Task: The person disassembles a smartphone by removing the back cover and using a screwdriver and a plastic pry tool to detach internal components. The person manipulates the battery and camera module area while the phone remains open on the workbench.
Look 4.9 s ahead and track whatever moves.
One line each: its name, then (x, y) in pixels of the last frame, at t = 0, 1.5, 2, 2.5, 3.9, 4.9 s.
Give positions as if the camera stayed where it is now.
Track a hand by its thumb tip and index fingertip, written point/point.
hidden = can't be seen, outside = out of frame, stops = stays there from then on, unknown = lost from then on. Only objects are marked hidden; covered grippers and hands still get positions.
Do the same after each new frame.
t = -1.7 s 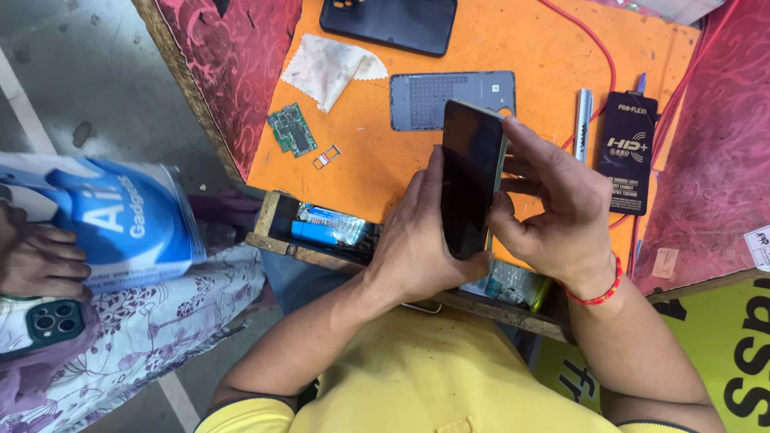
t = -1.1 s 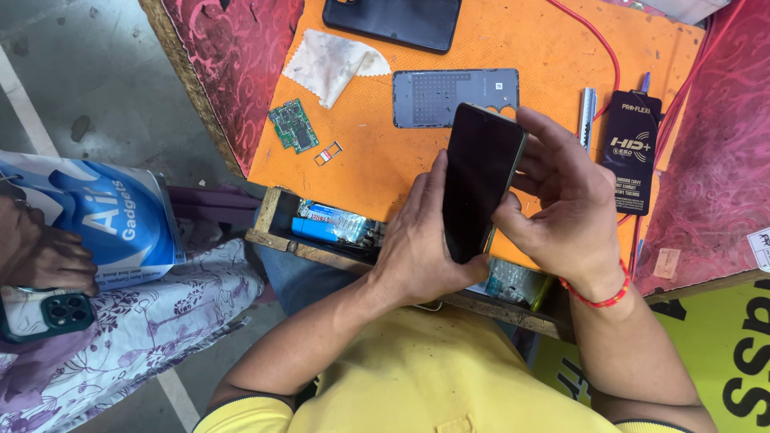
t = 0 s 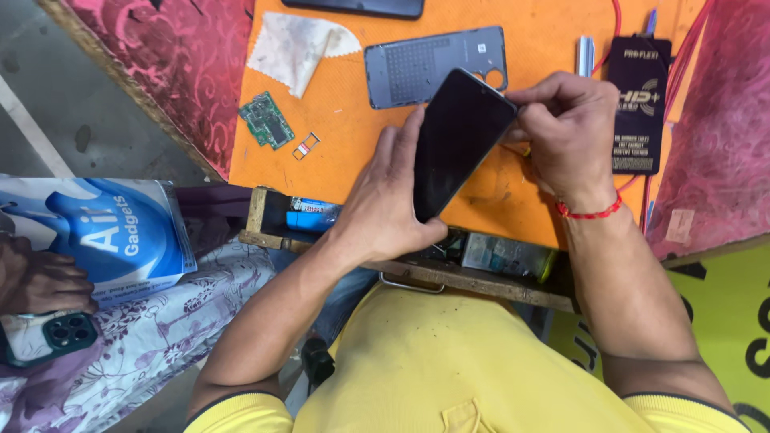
smartphone with exposed battery: (460, 142) (440, 181) (434, 183) (437, 190) (414, 152) (406, 124)
green-edged phone midframe: hidden (440, 181) (434, 183) (437, 190) (418, 148) (422, 115)
left hand: (437, 223)/(413, 105) (390, 193)/(461, 185) (397, 198)/(458, 187) (391, 191)/(455, 189) (436, 166)/(369, 85) (443, 144)/(364, 65)
right hand: (526, 106)/(510, 103) (474, 179)/(481, 133) (455, 172)/(458, 156) (489, 179)/(468, 140) (444, 186)/(436, 160) (469, 182)/(465, 170)

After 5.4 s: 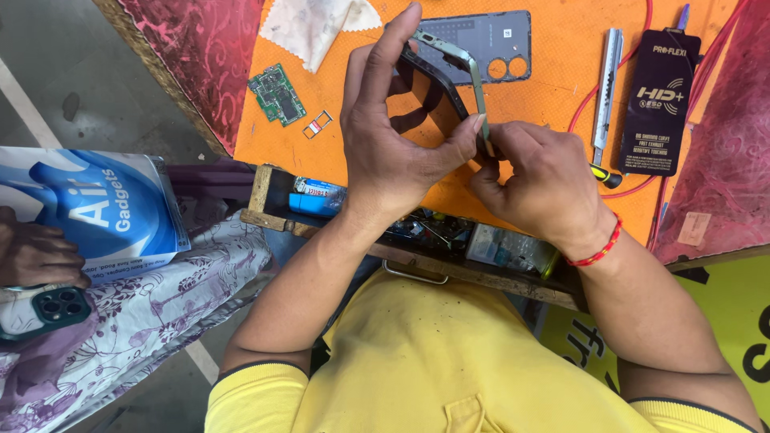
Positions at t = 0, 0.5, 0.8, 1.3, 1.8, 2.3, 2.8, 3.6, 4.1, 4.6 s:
smartphone with exposed battery: (443, 99) (434, 102) (416, 138) (396, 178) (393, 130) (379, 126) (396, 129) (402, 137) (416, 141) (405, 144)
green-edged phone midframe: (469, 84) (453, 88) (422, 135) (399, 178) (393, 130) (379, 126) (396, 129) (402, 137) (416, 141) (405, 144)
yellow and black screwdriver: (603, 176) (603, 176) (603, 176) (603, 176) (603, 176) (564, 159) (525, 186) (549, 188) (494, 221) (548, 210)
left hand: (480, 123)/(415, 16) (464, 111)/(395, 11) (435, 161)/(363, 64) (381, 226)/(331, 126) (273, 152)/(385, 80) (268, 139)/(372, 80) (275, 129)/(390, 82) (284, 155)/(397, 95) (298, 145)/(416, 98) (285, 161)/(394, 95)
right hand: (475, 164)/(486, 146) (483, 167)/(477, 137) (476, 187)/(473, 141) (460, 212)/(470, 110) (476, 194)/(524, 124) (572, 173)/(583, 163) (499, 214)/(496, 205) (503, 204)/(512, 196) (483, 217)/(477, 208) (476, 213)/(500, 211)

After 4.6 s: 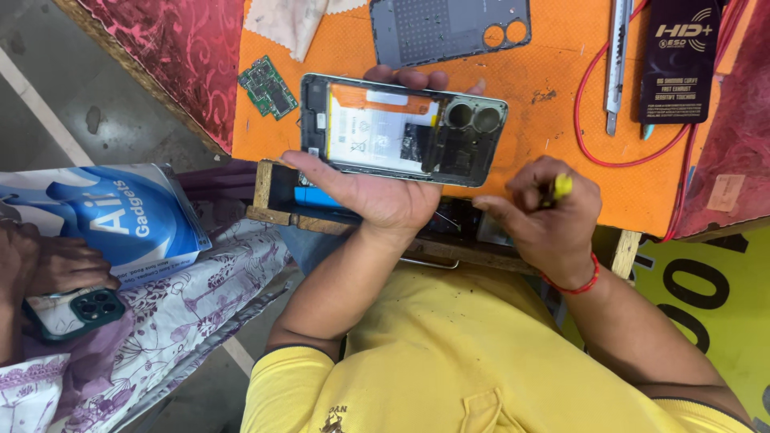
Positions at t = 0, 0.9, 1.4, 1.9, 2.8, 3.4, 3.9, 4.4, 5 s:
smartphone with exposed battery: (403, 130) (411, 156) (415, 146) (412, 142) (415, 129) (443, 125) (458, 106) (479, 101) (477, 92)
green-edged phone midframe: (403, 130) (411, 156) (415, 146) (412, 142) (415, 129) (448, 122) (470, 101) (513, 90) (508, 81)
yellow and black screwdriver: (559, 188) (521, 163) (514, 162) (561, 155) (526, 160) (581, 129) stops
left hand: (284, 159)/(387, 81) (313, 228)/(402, 116) (307, 180)/(403, 102) (300, 158)/(400, 92) (305, 135)/(408, 87) (463, 133)/(443, 82) (502, 148)/(434, 64) (525, 151)/(452, 49) (526, 137)/(459, 53)
right hand: (485, 196)/(510, 191) (511, 178)/(506, 191) (497, 181)/(501, 188) (543, 160)/(547, 163) (515, 178)/(523, 155) (509, 194)/(500, 156) (519, 189)/(506, 158) (518, 182)/(518, 167) (507, 172)/(511, 154)

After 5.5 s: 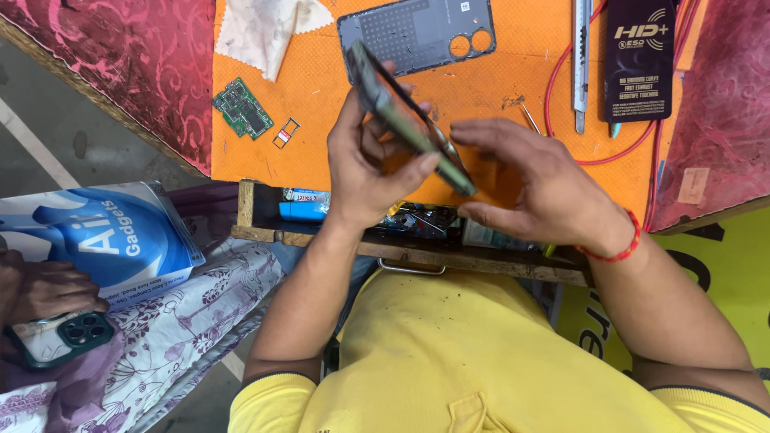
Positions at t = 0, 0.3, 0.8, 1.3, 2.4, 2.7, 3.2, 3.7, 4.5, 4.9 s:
smartphone with exposed battery: (407, 120) (400, 153) (405, 175) (404, 186) (406, 186) (403, 186) (423, 198) (427, 175) (442, 170) (442, 172)
green-edged phone midframe: (413, 118) (406, 150) (412, 175) (411, 186) (412, 186) (409, 186) (423, 198) (427, 175) (442, 170) (442, 172)
left hand: (433, 159)/(388, 73) (407, 209)/(384, 99) (408, 227)/(396, 127) (416, 233)/(406, 140) (419, 234)/(419, 148) (426, 235)/(406, 139) (431, 271)/(390, 169) (395, 222)/(414, 199) (427, 256)/(445, 237) (432, 264)/(417, 216)
right hand: (466, 211)/(458, 134) (451, 226)/(439, 114) (458, 242)/(438, 155) (448, 227)/(464, 180) (459, 181)/(458, 172) (457, 188)/(456, 167) (486, 194)/(432, 118) (472, 170)/(426, 102) (465, 136)/(468, 127) (465, 137)/(470, 126)

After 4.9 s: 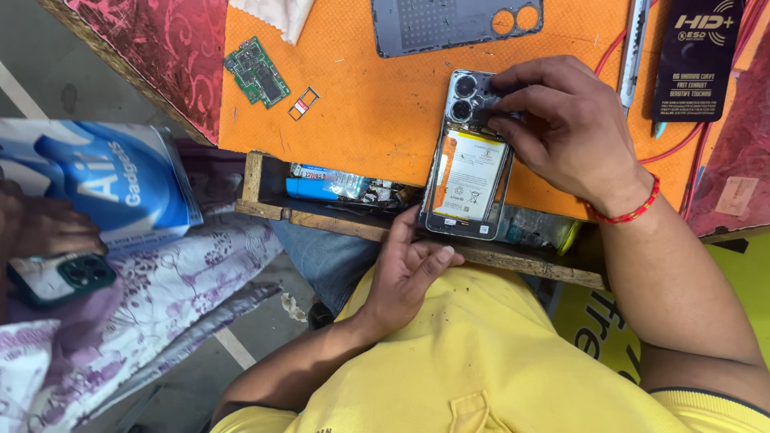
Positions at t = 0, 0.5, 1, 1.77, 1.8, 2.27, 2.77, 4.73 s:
yellow and black screwdriver: hidden hidden (569, 129) (528, 161) (523, 158) (521, 150) (511, 140) (546, 105)
left hand: (446, 251)/(434, 203) (495, 239)/(451, 171) (492, 230)/(453, 161) (492, 233)/(459, 147) stops
right hand: (495, 124)/(502, 113) (535, 107)/(538, 89) (564, 138)/(580, 128) (533, 169)/(534, 156) (532, 165)/(531, 153) (522, 150)/(528, 145) (514, 150)/(519, 144) (528, 134)/(537, 109)

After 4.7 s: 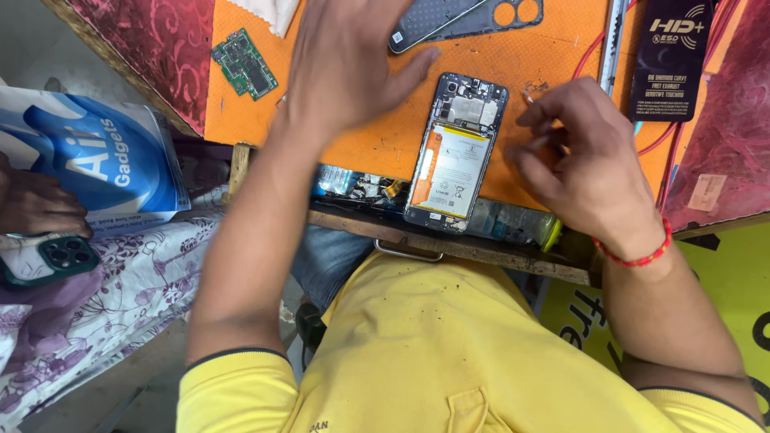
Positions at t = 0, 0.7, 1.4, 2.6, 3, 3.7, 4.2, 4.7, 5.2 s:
smartphone with exposed battery: (456, 153) (453, 158) (473, 158) (473, 154) (462, 143) (459, 152) (408, 92) (463, 140) (466, 139)
yellow and black screwdriver: (539, 114) (540, 193) (540, 193) (547, 124) (613, 3) (533, 38) stops
black HD+ screen protector pack: (670, 46) (670, 46) (670, 46) (670, 46) (657, 38) (630, 21) (652, 41) (678, 39) (718, 58)
silver utility knife: (612, 48) (612, 48) (612, 48) (612, 48) (612, 48) (612, 48) (612, 48) (628, 64) (639, 61)
right hand: (521, 143)/(530, 118) (485, 131)/(462, 108) (490, 227)/(521, 166) (548, 167)/(562, 138) (616, 43)/(623, 33) (565, 122)/(586, 105) (432, 261)/(412, 203) (607, 105)/(624, 82) (627, 98)/(644, 66)

